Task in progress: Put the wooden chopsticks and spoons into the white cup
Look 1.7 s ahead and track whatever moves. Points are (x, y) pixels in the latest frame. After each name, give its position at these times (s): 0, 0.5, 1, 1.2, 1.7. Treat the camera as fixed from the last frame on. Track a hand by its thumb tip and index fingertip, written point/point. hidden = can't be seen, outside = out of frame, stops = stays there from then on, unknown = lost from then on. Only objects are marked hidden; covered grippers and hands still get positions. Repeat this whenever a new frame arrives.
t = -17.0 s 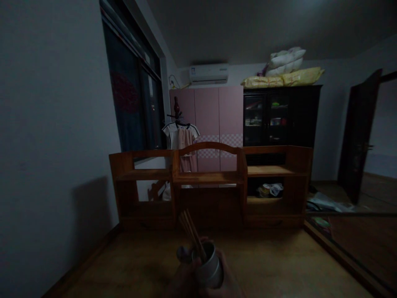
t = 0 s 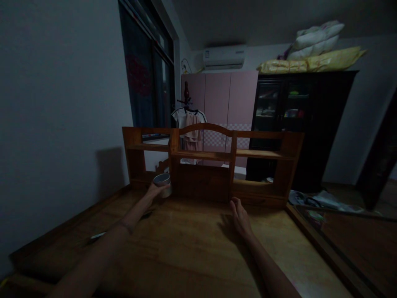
left hand: (170, 182)/(165, 179) (173, 192)/(167, 186) (182, 183)/(164, 171) (201, 200)/(198, 205) (186, 201)/(187, 206)
right hand: (234, 204)/(231, 200) (233, 204)/(231, 200) (233, 204)/(230, 201) (232, 206)/(230, 208) (229, 215)/(229, 221)

